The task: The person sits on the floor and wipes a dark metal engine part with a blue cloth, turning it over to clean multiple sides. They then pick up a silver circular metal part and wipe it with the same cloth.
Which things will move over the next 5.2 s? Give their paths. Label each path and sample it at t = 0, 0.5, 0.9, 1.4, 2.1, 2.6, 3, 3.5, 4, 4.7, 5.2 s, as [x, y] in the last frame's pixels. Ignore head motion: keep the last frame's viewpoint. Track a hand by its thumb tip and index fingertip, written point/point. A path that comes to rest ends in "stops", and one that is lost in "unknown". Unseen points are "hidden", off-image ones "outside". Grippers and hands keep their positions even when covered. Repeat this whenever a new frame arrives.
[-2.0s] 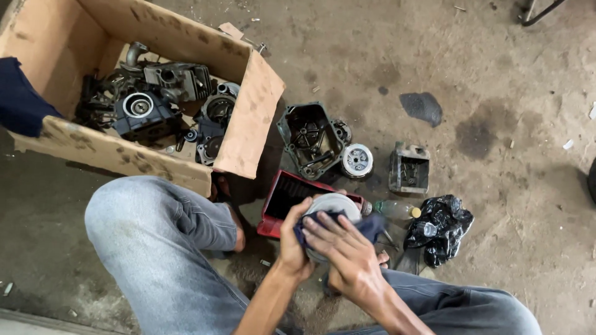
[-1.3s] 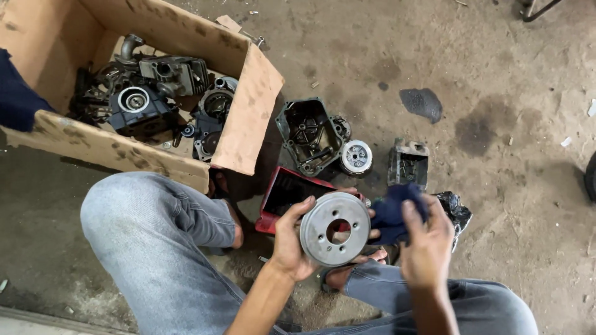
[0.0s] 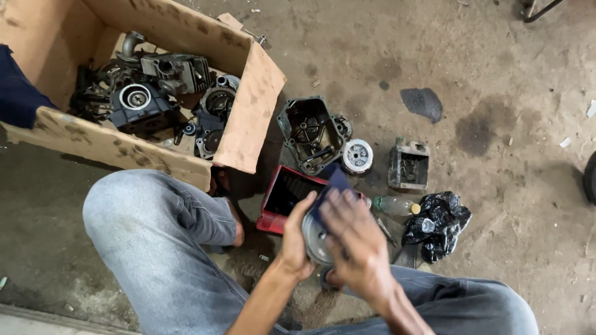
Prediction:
dark blue wiping cloth: [333, 194] [332, 201] [337, 195] [354, 209] [363, 217] [349, 205] [349, 206] [347, 212] [351, 200] [335, 200] [339, 195]
left hand: [310, 197]/[335, 203] [307, 195]/[335, 205] [316, 199]/[344, 203] [319, 201]/[349, 210] [312, 203]/[345, 192] [318, 205]/[345, 201] [321, 205]/[343, 204] [308, 197]/[334, 197] [310, 198]/[332, 194] [302, 197]/[327, 190] [305, 196]/[326, 196]
right hand: [323, 239]/[322, 212] [320, 252]/[314, 235] [334, 241]/[327, 215] [355, 229]/[362, 215] [345, 229]/[338, 213] [342, 225]/[334, 211] [343, 225]/[336, 211] [327, 240]/[316, 225] [341, 238]/[325, 212] [338, 236]/[321, 208] [341, 227]/[320, 204]

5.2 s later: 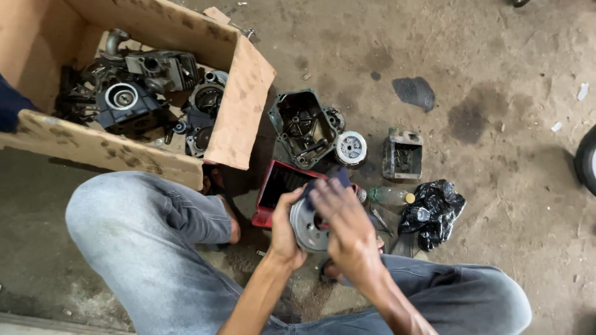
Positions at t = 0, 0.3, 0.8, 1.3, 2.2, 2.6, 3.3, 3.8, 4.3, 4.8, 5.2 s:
silver circular metal part: [315, 220] [316, 216] [322, 217] [319, 217] [317, 216] [321, 217] [327, 220] [321, 210] [327, 216] stops
dark blue wiping cloth: [330, 188] [330, 190] [354, 202] [341, 206] [350, 213] [346, 213] [340, 239] [327, 252] [327, 246] [323, 249] [322, 238]
left hand: [295, 191]/[317, 189] [297, 190]/[314, 192] [300, 187]/[323, 181] [298, 190]/[327, 183] [301, 184]/[323, 181] [302, 186]/[324, 182] [311, 197]/[337, 191] [302, 191]/[332, 174] [308, 195]/[341, 185] [304, 192]/[336, 183] [303, 191]/[340, 184]
right hand: [332, 220]/[311, 198] [329, 222]/[306, 202] [348, 207]/[346, 199] [337, 218]/[334, 204] [339, 209]/[338, 201] [334, 212]/[334, 201] [327, 235]/[319, 214] [316, 252]/[313, 236] [319, 244]/[313, 231] [320, 250]/[313, 234] [321, 239]/[310, 221]

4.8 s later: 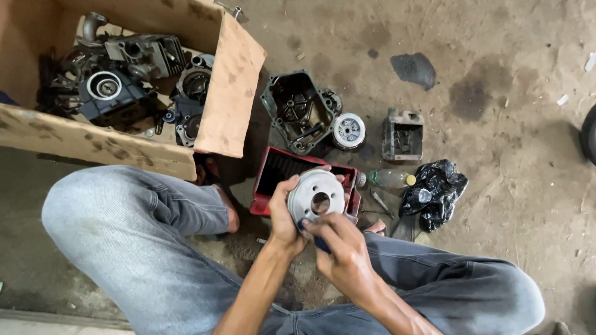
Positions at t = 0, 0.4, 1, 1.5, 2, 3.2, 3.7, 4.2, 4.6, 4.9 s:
silver circular metal part: [317, 201] [319, 204] [324, 215] [320, 209] [309, 197] [320, 204] [321, 202] [323, 206] [323, 206] [315, 197]
dark blue wiping cloth: [319, 239] [318, 227] [342, 205] [360, 211] [308, 240] [320, 228] [319, 239] [325, 239] [325, 220] [315, 250]
left hand: [297, 181]/[331, 170] [296, 180]/[335, 171] [307, 175]/[330, 174] [297, 180]/[336, 172] [279, 176]/[319, 160] [297, 182]/[333, 170] [299, 184]/[332, 170] [303, 186]/[335, 172] [306, 185]/[335, 175] [289, 175]/[325, 159]
right hand: [316, 240]/[308, 224] [317, 229]/[305, 211] [337, 203]/[325, 191] [351, 203]/[348, 184] [315, 247]/[297, 227] [320, 232]/[307, 213] [317, 235]/[309, 221] [316, 231]/[313, 216] [317, 219]/[312, 202] [312, 253]/[303, 238]

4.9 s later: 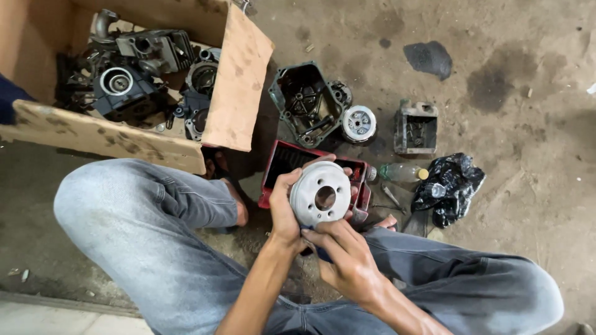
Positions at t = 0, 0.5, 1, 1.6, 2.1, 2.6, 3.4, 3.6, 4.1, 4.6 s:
silver circular metal part: [321, 195] [330, 202] [330, 213] [330, 213] [327, 211] [307, 194] [300, 190] [301, 189] [304, 192] [309, 193]
dark blue wiping cloth: [320, 248] [336, 230] [345, 204] [346, 207] [353, 202] [356, 214] [331, 226] [330, 225] [328, 233] [314, 237]
left hand: [296, 173]/[332, 157] [311, 177]/[347, 165] [314, 180]/[339, 175] [310, 178]/[333, 178] [307, 180]/[330, 175] [276, 172]/[319, 149] [267, 173]/[303, 146] [265, 166]/[302, 145] [271, 174]/[303, 149] [279, 174]/[309, 156]
right hand: [317, 251]/[309, 236] [327, 217]/[321, 207] [343, 186]/[333, 182] [344, 187]/[330, 186] [348, 184]/[340, 179] [350, 198]/[352, 190] [327, 229]/[311, 221] [330, 237]/[329, 219] [323, 236]/[319, 214] [304, 235]/[305, 223]

